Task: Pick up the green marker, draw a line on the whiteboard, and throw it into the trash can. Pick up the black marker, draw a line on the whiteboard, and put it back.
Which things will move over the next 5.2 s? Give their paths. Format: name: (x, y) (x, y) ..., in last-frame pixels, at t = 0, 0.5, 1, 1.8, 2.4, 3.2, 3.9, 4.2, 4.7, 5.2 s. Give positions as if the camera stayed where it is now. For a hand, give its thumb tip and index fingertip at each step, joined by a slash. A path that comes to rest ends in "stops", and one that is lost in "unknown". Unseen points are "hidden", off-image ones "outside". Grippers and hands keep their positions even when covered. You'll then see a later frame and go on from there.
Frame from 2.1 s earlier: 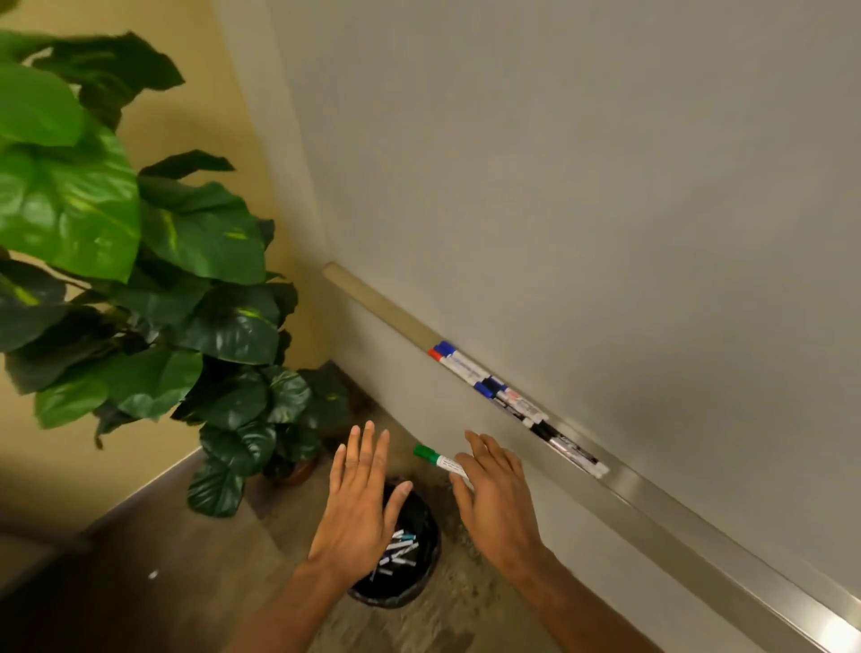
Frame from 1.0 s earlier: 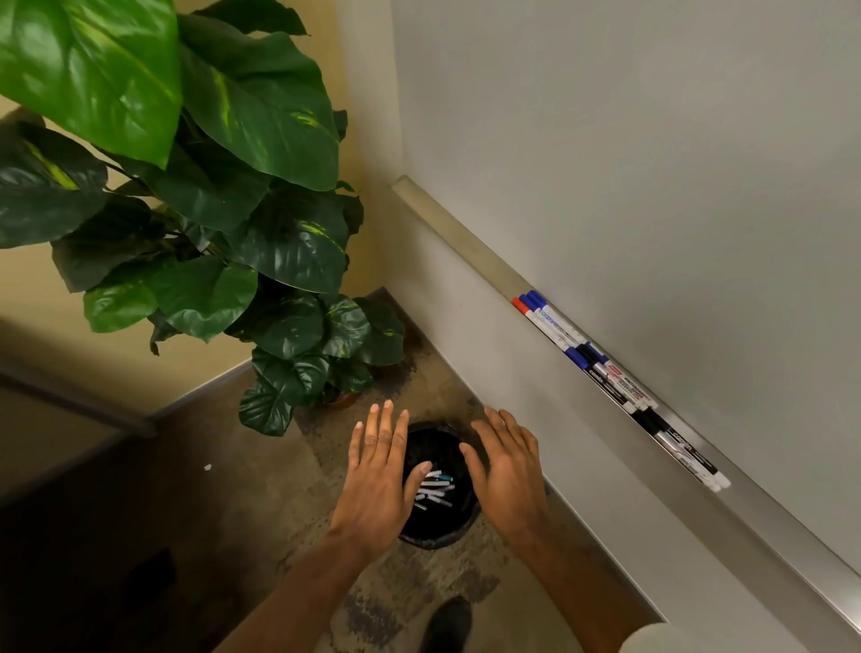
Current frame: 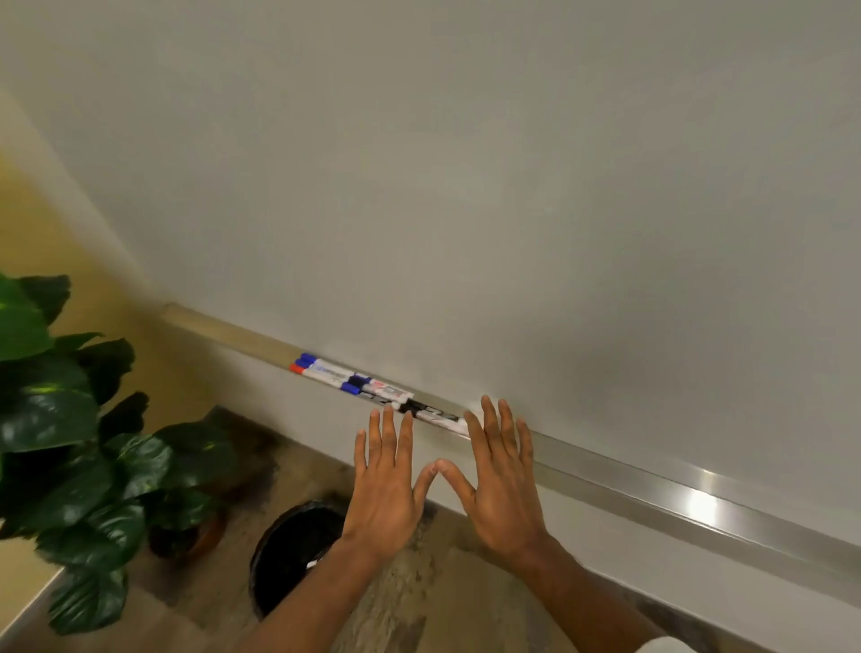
left hand: (435, 464)/(405, 413) (630, 500)/(598, 438) (848, 580)/(796, 500) outside outside outside outside outside outside outside
right hand: (444, 461)/(472, 408) (657, 515)/(700, 470) outside outside outside outside outside outside outside outside

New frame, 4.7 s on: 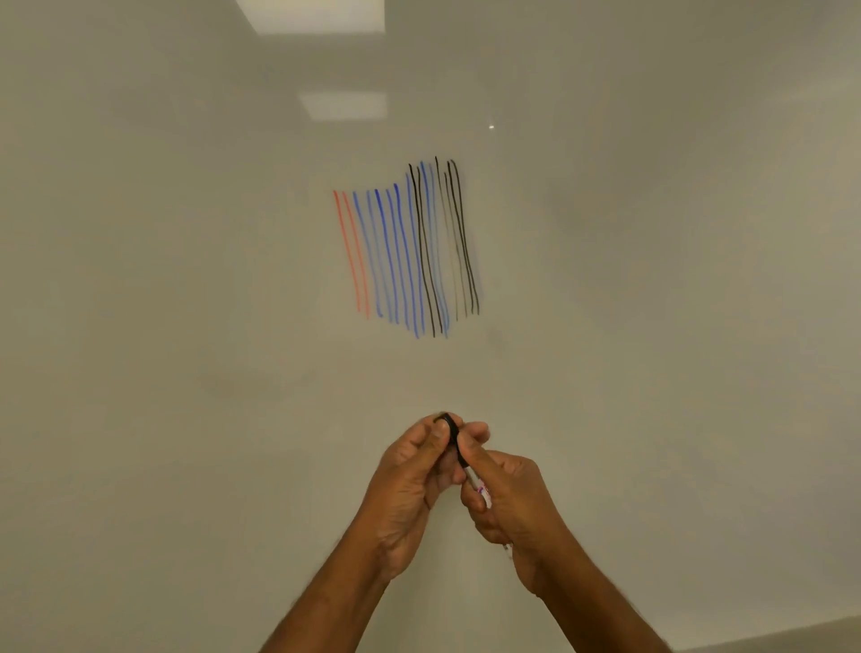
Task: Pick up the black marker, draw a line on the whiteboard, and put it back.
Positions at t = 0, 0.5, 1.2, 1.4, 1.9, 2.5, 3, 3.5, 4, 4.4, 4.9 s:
black marker with white barrel: (478, 485) (490, 377) (512, 211) (503, 189) (502, 259) (510, 237) (504, 248) (529, 336) (436, 349) (364, 391) (355, 409)
black marker cap: (449, 431) (310, 295) (307, 228) (309, 228) (312, 228) (313, 229) (313, 230) (314, 231) (299, 294) (295, 347) (303, 375)
left hand: (444, 424)/(464, 424) (318, 305)/(328, 289) (314, 242)/(308, 217) (313, 242)/(305, 218) (315, 242)/(305, 218) (315, 241)/(305, 219) (316, 243)/(307, 219) (315, 243)/(303, 219) (310, 308)/(314, 283) (293, 346)/(315, 333) (305, 375)/(322, 354)
right hand: (463, 433)/(458, 484) (484, 351)/(468, 336) (492, 194)/(493, 196) (484, 178)/(488, 171) (486, 253)/(491, 241) (490, 230)/(496, 215) (490, 246)/(497, 224) (504, 335)/(507, 325) (436, 345)/(410, 334) (356, 382)/(345, 366) (351, 404)/(341, 379)

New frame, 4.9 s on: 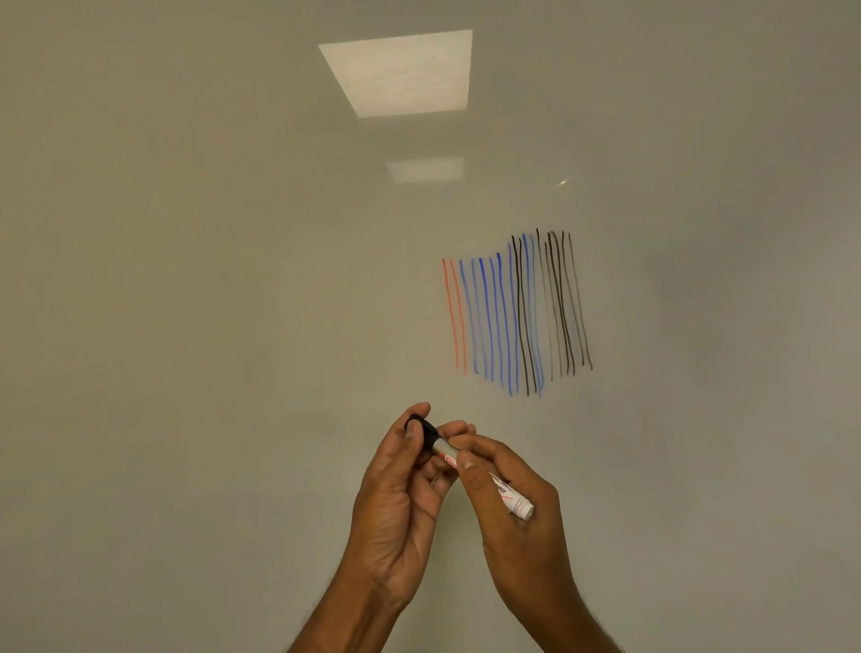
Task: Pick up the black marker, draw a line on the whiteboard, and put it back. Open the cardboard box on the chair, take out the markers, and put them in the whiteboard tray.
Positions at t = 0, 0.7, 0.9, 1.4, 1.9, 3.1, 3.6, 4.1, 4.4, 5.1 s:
black marker with white barrel: (471, 469) (411, 561) (373, 622) outside outside outside outside outside outside hidden
black marker cap: (424, 431) (356, 538) (323, 598) outside outside hidden outside outside outside hidden
left hand: (419, 429)/(432, 410) (344, 532)/(366, 514) (309, 595)/(331, 583) outside outside outside outside outside outside outside
right hand: (465, 462)/(454, 436) (395, 579)/(398, 561) (368, 636)/(364, 633) outside outside outside outside outside outside outside

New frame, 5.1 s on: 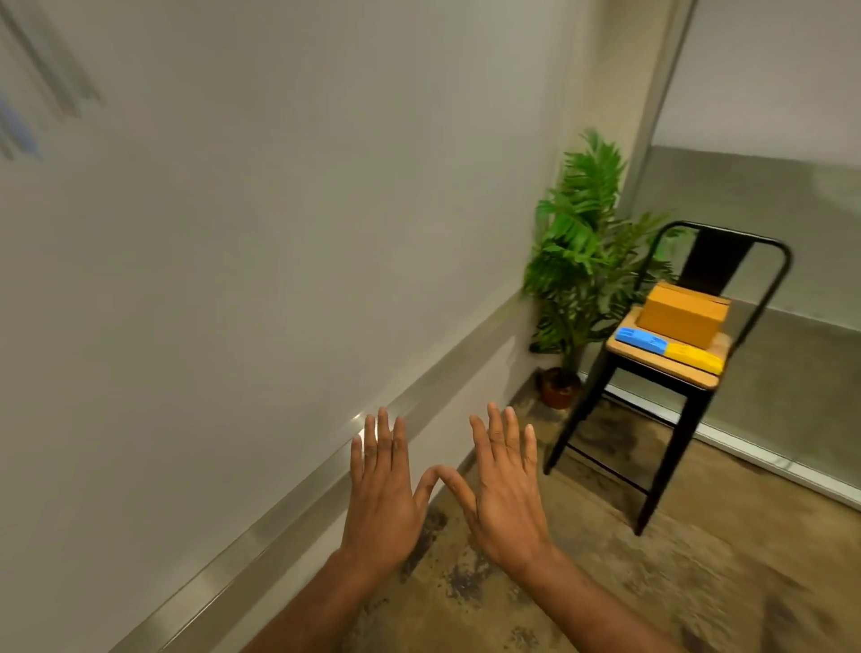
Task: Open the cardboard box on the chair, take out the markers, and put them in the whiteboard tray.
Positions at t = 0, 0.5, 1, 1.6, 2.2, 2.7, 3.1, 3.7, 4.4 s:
left hand: (439, 468)/(400, 420) (642, 396)/(600, 350) (721, 348)/(686, 312) (685, 278)/(669, 256) (711, 267)/(689, 255) (681, 274)/(670, 276) (666, 272)/(663, 277) (659, 260)/(662, 263) (676, 307)/(663, 311)
right hand: (443, 468)/(476, 413) (667, 412)/(695, 376) (742, 370)/(779, 346) (708, 297)/(744, 283) (725, 282)/(745, 277) (702, 300)/(715, 285) (689, 299)/(699, 285) (688, 287)/(687, 283) (688, 298)/(692, 296)

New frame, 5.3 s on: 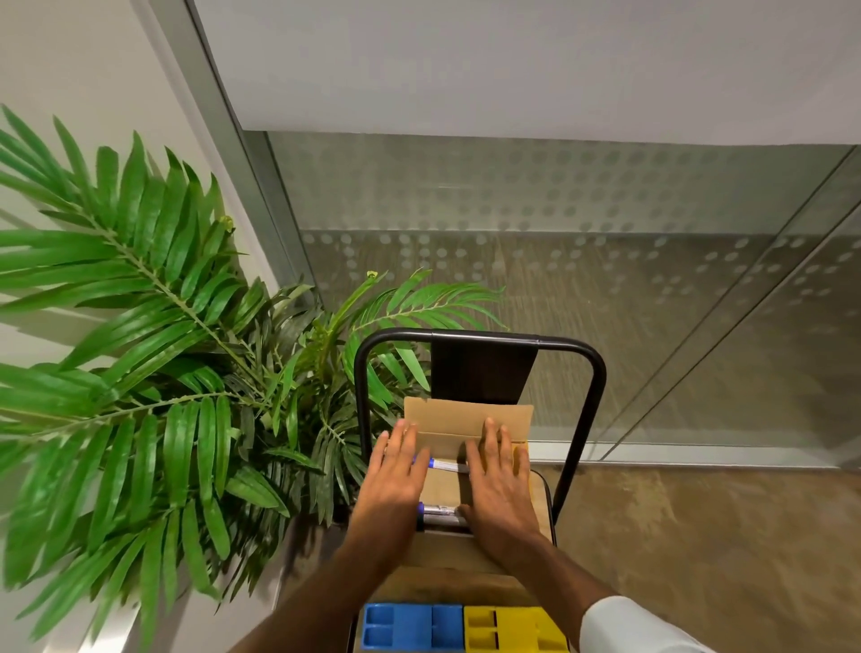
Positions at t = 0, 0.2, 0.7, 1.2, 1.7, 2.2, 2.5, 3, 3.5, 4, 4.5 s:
orange-brown cardboard box: (455, 485) (456, 486) (459, 488) (461, 491) (460, 489) (459, 493) (459, 495) (459, 494) (458, 494) (465, 493) (472, 483)
bunch of blue and green markers: (441, 513) (441, 513) (441, 513) (441, 513) (441, 513) (440, 508) (439, 502) (436, 499) (436, 493) (462, 460) (501, 433)
left hand: (404, 501)/(423, 455) (415, 487)/(435, 442) (413, 460)/(419, 411) (414, 468)/(424, 418) (410, 481)/(427, 421) (405, 479)/(428, 418) (399, 473)/(425, 417) (400, 462)/(422, 412) (400, 470)/(424, 416) (408, 455)/(422, 410) (433, 468)/(421, 435)
right hand: (458, 496)/(471, 430) (484, 491)/(472, 428) (542, 510)/(531, 450) (473, 511)/(471, 456) (452, 525)/(442, 463) (440, 514)/(432, 457) (444, 515)/(438, 475) (445, 514)/(438, 481) (436, 513)/(434, 492) (467, 472)/(461, 445) (500, 446)/(500, 419)

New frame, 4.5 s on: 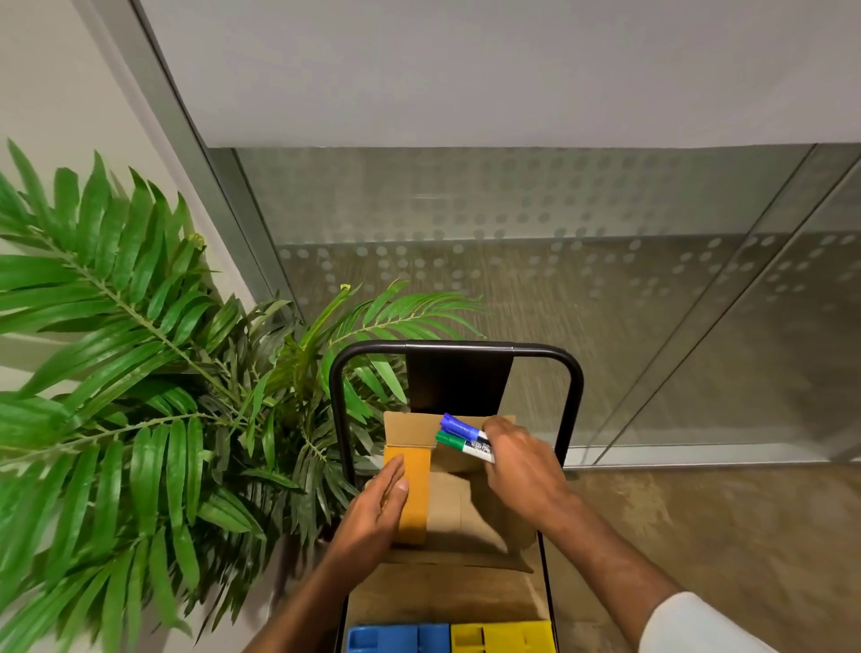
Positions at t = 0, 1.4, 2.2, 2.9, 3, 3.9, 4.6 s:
bunch of blue and green markers: (478, 443) (474, 503) (476, 520) outside outside hidden hidden
left hand: (411, 482)/(401, 449) (427, 484)/(420, 460) (457, 512)/(438, 490) outside outside unknown
right hand: (480, 456)/(479, 429) (473, 519)/(476, 487) (481, 528)/(465, 489) outside outside unknown

